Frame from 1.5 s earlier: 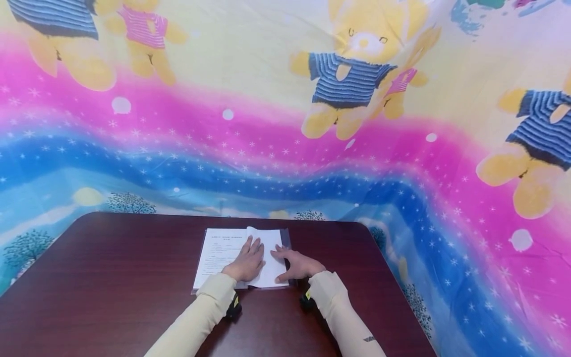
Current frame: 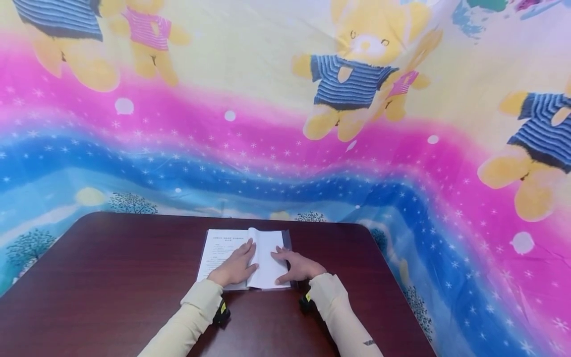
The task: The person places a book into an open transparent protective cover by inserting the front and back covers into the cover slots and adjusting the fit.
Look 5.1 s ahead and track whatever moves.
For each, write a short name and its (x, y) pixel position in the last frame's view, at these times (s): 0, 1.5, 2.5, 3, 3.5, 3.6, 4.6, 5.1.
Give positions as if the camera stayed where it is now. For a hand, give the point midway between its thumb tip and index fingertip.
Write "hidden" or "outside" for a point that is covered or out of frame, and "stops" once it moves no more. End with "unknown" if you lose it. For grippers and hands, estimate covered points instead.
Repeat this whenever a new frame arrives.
green book with transparent cover: (246, 260) (251, 260) (252, 259) (252, 258) (251, 257) (250, 257) (242, 256) (233, 260)
left hand: (258, 255) (264, 255) (263, 253) (260, 249) (253, 247) (251, 246) (246, 239) (242, 237)

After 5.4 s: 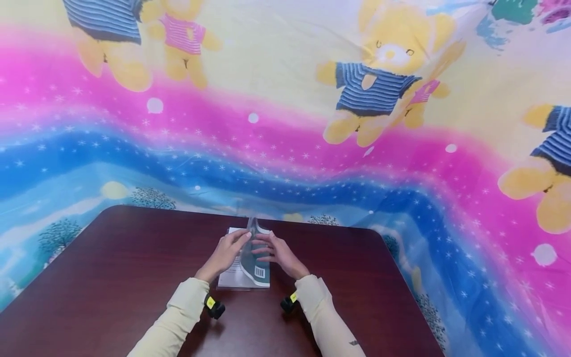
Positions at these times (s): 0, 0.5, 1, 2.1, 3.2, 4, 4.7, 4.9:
green book with transparent cover: (248, 257) (248, 254) (246, 255) (246, 257) (245, 256) (248, 256) (256, 249) (258, 246)
left hand: (252, 232) (240, 239) (229, 246) (229, 267) (230, 266) (231, 265) (241, 253) (246, 250)
right hand: (263, 234) (261, 235) (264, 236) (277, 234) (269, 242) (268, 242) (277, 233) (278, 230)

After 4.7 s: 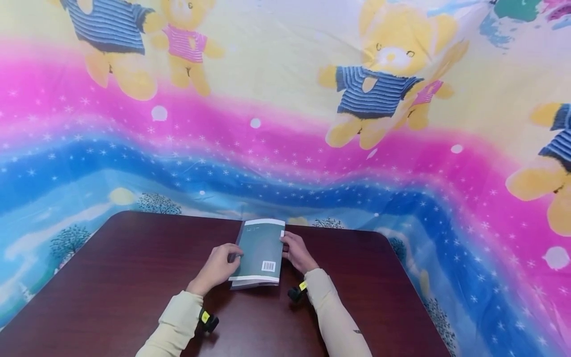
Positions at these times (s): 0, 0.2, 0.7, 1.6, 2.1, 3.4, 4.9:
green book with transparent cover: (260, 253) (262, 250) (264, 245) (256, 244) (255, 246) (269, 241) (271, 251)
left hand: (245, 257) (250, 254) (270, 249) (275, 242) (271, 245) (264, 233) (251, 249)
right hand: (280, 236) (282, 234) (285, 229) (278, 228) (274, 229) (281, 242) (294, 240)

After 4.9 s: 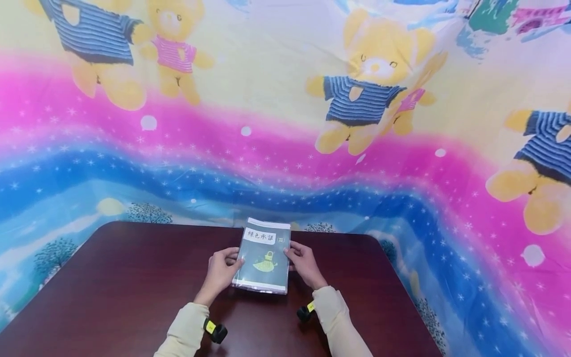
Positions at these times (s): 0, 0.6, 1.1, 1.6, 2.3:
left hand: (244, 255) (245, 259) (243, 263) (245, 264) (246, 268)
right hand: (287, 245) (287, 250) (286, 252) (285, 253) (286, 258)

